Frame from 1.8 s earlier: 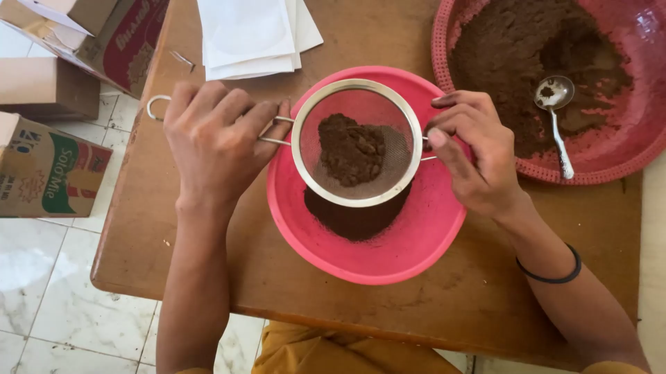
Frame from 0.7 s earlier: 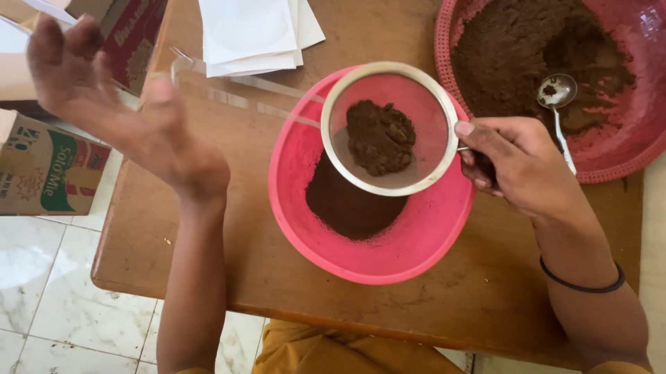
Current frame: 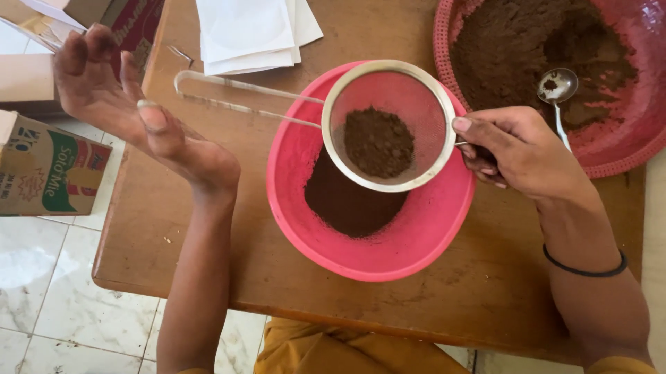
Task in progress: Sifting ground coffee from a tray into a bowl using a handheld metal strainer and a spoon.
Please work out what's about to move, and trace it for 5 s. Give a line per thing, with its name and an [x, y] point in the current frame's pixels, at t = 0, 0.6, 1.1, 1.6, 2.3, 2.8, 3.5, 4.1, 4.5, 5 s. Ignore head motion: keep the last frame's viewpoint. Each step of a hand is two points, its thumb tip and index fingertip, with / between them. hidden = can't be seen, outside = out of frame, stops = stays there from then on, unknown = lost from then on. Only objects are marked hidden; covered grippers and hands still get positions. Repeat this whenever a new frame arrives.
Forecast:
left hand: [147, 109]/[73, 53] [178, 126]/[105, 27] [266, 142]/[286, 53] [273, 142]/[295, 67] [282, 143]/[299, 69] [286, 146]/[303, 73] [279, 146]/[308, 89] [282, 148]/[295, 65] [267, 123]/[283, 75] [269, 113]/[284, 69]

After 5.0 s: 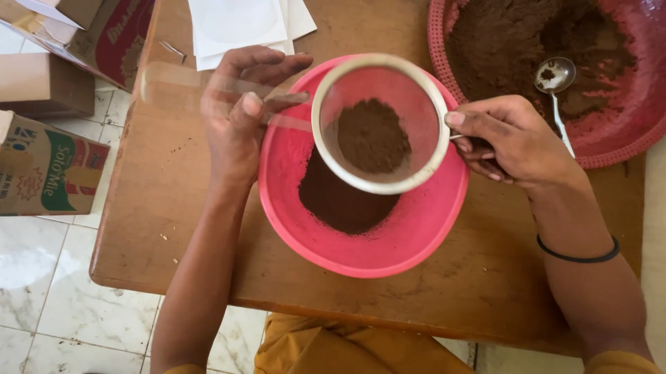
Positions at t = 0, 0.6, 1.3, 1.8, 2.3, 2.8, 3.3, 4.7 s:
left hand: [258, 102]/[276, 59] [266, 102]/[275, 54] [265, 78]/[280, 91] [255, 71]/[282, 91] [243, 99]/[277, 65] [257, 97]/[276, 67] [257, 92]/[276, 64] [264, 98]/[280, 66]
right hand: [445, 115]/[470, 152] [448, 110]/[465, 147] [446, 102]/[434, 131] [441, 106]/[447, 151] [442, 105]/[453, 153] [443, 103]/[454, 148] stops

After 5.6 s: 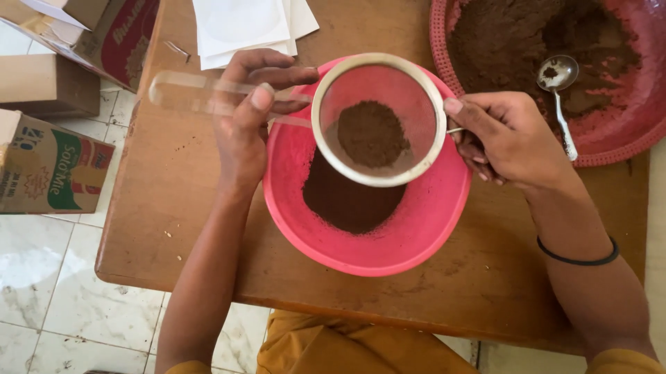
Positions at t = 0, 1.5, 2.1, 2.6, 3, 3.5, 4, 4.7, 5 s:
left hand: [272, 91]/[286, 63] [270, 86]/[268, 79] [263, 85]/[260, 88] [266, 87]/[263, 85] [269, 87]/[261, 88] [265, 89]/[264, 50] [263, 97]/[265, 33] [262, 92]/[268, 36] [263, 93]/[268, 37]

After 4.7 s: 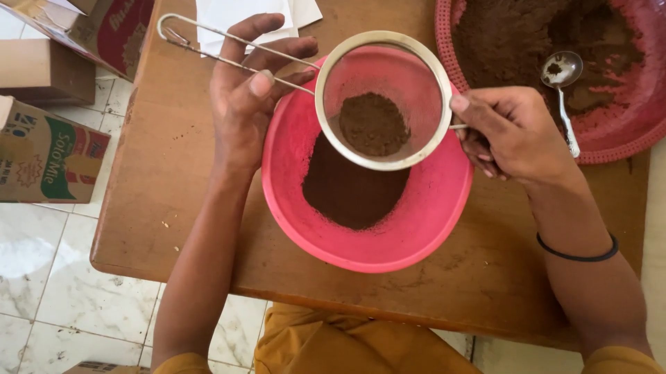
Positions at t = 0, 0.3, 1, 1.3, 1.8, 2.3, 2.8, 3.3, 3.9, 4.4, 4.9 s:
metal mesh strainer with wire handle: [383, 101] [380, 112] [383, 106] [381, 120] [381, 107] [379, 103] [380, 110] [379, 113] [379, 114] [381, 110] [380, 106]
left hand: [270, 80]/[275, 23] [270, 81]/[275, 25] [271, 78]/[277, 30] [271, 80]/[279, 30] [269, 79]/[281, 33] stops
right hand: [454, 95]/[465, 140] [449, 105]/[467, 147] [448, 104]/[467, 143] [449, 113]/[457, 147] [449, 110]/[455, 148] [449, 106]/[461, 146] [449, 107]/[455, 146] [447, 109]/[466, 148] [449, 102]/[459, 143] stops

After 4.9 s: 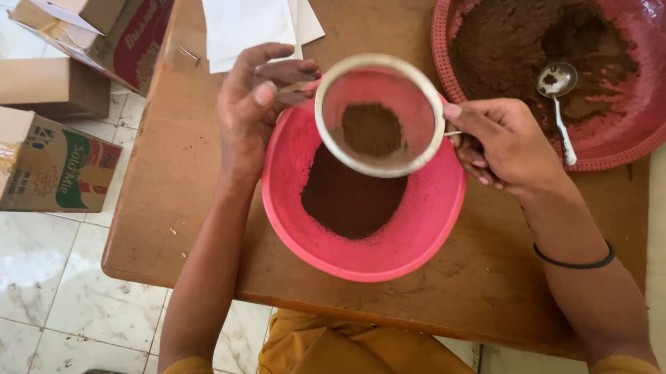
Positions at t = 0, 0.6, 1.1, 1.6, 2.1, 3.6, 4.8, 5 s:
metal mesh strainer with wire handle: [379, 115] [378, 127] [378, 128] [389, 118] [367, 147] [347, 175] [353, 156] [353, 165]
left hand: [275, 88]/[286, 52] [272, 89]/[285, 52] [274, 91]/[287, 53] [295, 98]/[294, 57] [296, 52]/[318, 72] [361, 69]/[353, 97] [247, 74]/[288, 101] [247, 75]/[287, 106]
right hand: [446, 108]/[453, 147] [443, 120]/[455, 156] [443, 118]/[461, 156] [461, 104]/[464, 141] [444, 192]/[446, 217] [452, 170]/[451, 140] [447, 200]/[439, 161] [447, 208]/[440, 165]

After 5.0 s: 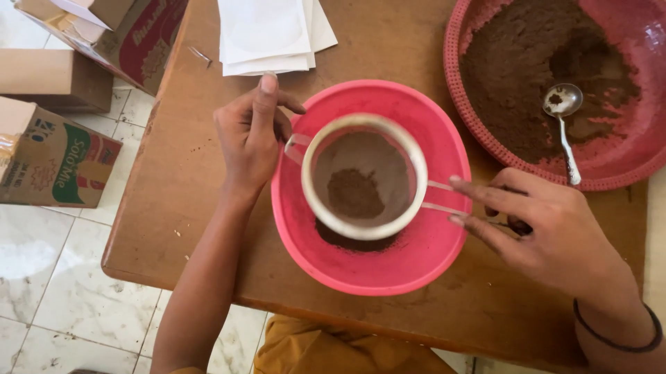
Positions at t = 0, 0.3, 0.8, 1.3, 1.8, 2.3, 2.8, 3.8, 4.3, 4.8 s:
metal mesh strainer with wire handle: [364, 177] [377, 157] [364, 169] [376, 147] [398, 134] [407, 154] [418, 137] [414, 148] [390, 168] [396, 152]
left hand: [268, 84]/[302, 115] [267, 87]/[296, 126] [285, 93]/[305, 140] [281, 95]/[305, 141] [281, 94]/[305, 141] [285, 96]/[306, 142] [286, 96]/[307, 144] [293, 100]/[307, 145] [329, 140]/[307, 136] [327, 138]/[309, 137]
right hand: [456, 223]/[452, 181] [467, 218]/[461, 172] [462, 221]/[451, 179] [468, 205]/[467, 163] [488, 198]/[491, 156] [509, 197]/[505, 156] [512, 187]/[512, 150] [514, 196]/[515, 157] [495, 218]/[487, 175] [499, 207]/[494, 166]

